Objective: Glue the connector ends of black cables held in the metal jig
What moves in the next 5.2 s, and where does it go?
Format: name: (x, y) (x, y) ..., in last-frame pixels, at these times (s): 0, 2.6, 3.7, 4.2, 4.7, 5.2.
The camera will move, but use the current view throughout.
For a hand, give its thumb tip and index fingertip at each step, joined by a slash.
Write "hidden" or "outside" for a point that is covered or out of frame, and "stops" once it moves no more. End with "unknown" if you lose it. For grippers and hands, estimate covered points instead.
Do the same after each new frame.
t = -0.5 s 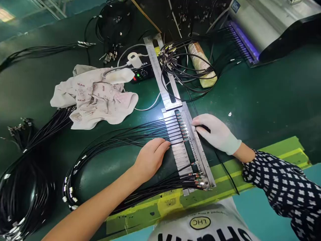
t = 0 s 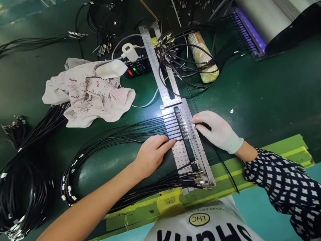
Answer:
black cable with metal connectors: hidden hidden (112, 162) (113, 161) (114, 162) (113, 170)
left hand: (166, 147)/(174, 141) (132, 167)/(139, 160) (161, 138)/(170, 132) (161, 138)/(170, 131) (160, 140)/(169, 134) (169, 144)/(173, 139)
right hand: (198, 125)/(192, 122) (184, 119)/(187, 111) (188, 118)/(184, 112) stops

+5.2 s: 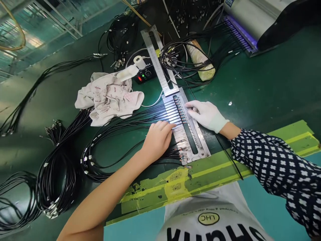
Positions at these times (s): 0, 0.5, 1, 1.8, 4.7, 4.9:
black cable with metal connectors: hidden (112, 166) (125, 154) (128, 149) hidden hidden
black cable with metal connectors: hidden hidden hidden hidden (148, 126) (139, 143)
left hand: (172, 133)/(176, 130) (152, 138)/(149, 137) (166, 133)/(174, 129) (166, 132)/(175, 127) (175, 134)/(174, 131) (173, 133)/(177, 131)

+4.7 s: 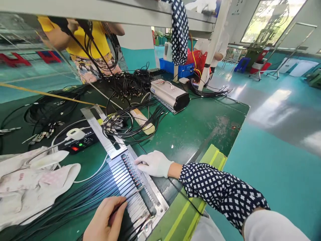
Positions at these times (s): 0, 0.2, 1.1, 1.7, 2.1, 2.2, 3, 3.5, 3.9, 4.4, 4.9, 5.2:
black cable with metal connectors: (83, 214) outside outside (83, 237) hidden hidden hidden hidden hidden hidden hidden hidden
left hand: (125, 204)/(125, 200) (123, 205)/(128, 198) (116, 214)/(128, 198) (129, 200)/(139, 185) unknown
right hand: (137, 166)/(135, 163) (138, 167)/(135, 165) (139, 166)/(136, 165) (140, 168)/(138, 166) (142, 169)/(139, 167) (142, 169)/(139, 167) (142, 170)/(140, 170) stops

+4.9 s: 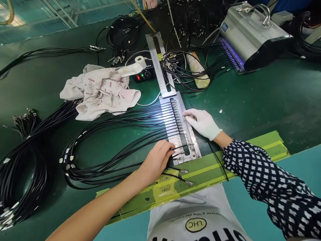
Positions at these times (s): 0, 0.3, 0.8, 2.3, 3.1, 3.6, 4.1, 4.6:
black cable with metal connectors: (128, 167) (124, 154) (127, 154) hidden hidden hidden hidden hidden
black cable with metal connectors: hidden hidden hidden hidden hidden (125, 172) (128, 163) (131, 161)
left hand: (171, 151)/(174, 150) (165, 139)/(167, 139) (165, 142)/(173, 139) (169, 146)/(175, 142) (173, 145)/(180, 141) (167, 161)/(168, 159) (167, 149)/(175, 145) (167, 150)/(175, 145)

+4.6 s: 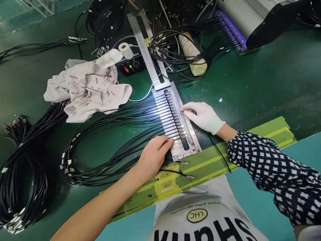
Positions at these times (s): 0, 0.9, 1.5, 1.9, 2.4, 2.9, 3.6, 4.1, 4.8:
black cable with metal connectors: (167, 165) (168, 167) (125, 167) (129, 164) (124, 170) hidden hidden hidden hidden
black cable with metal connectors: (168, 171) (168, 171) (168, 171) (168, 171) (168, 171) (136, 178) (126, 171) (129, 166) (133, 171)
left hand: (165, 146)/(173, 141) (164, 162)/(168, 160) (166, 150)/(170, 147) (167, 149)/(175, 143) (166, 152)/(175, 145) (175, 174)/(179, 169) (162, 154)/(175, 145) (165, 154)/(175, 147) (184, 160)/(187, 151)
right hand: (186, 111)/(181, 110) (185, 112)/(181, 111) (186, 112)/(181, 111) (186, 111)/(180, 111) (186, 112)/(181, 111) (187, 112)/(181, 111) (187, 112)/(181, 111) (186, 112)/(181, 110) (176, 118)/(173, 108)

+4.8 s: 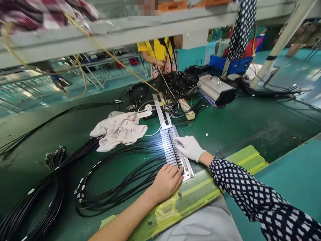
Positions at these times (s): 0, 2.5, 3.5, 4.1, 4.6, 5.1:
tape-wrapped syringe holder tube: (187, 109) (117, 140) (204, 167) (182, 101) stops
black glue syringe with green cap: hidden (84, 60) (232, 135) (261, 119) (224, 84) (185, 126)
left hand: (182, 177)/(184, 169) (128, 150)/(118, 136) (202, 175)/(205, 165) (186, 103)/(181, 100) (161, 130)/(159, 127) (163, 130)/(160, 130)
right hand: (177, 145)/(175, 139) (216, 104)/(211, 92) (242, 119)/(221, 126) (266, 101)/(259, 108) (241, 89)/(232, 100) (182, 125)/(180, 125)

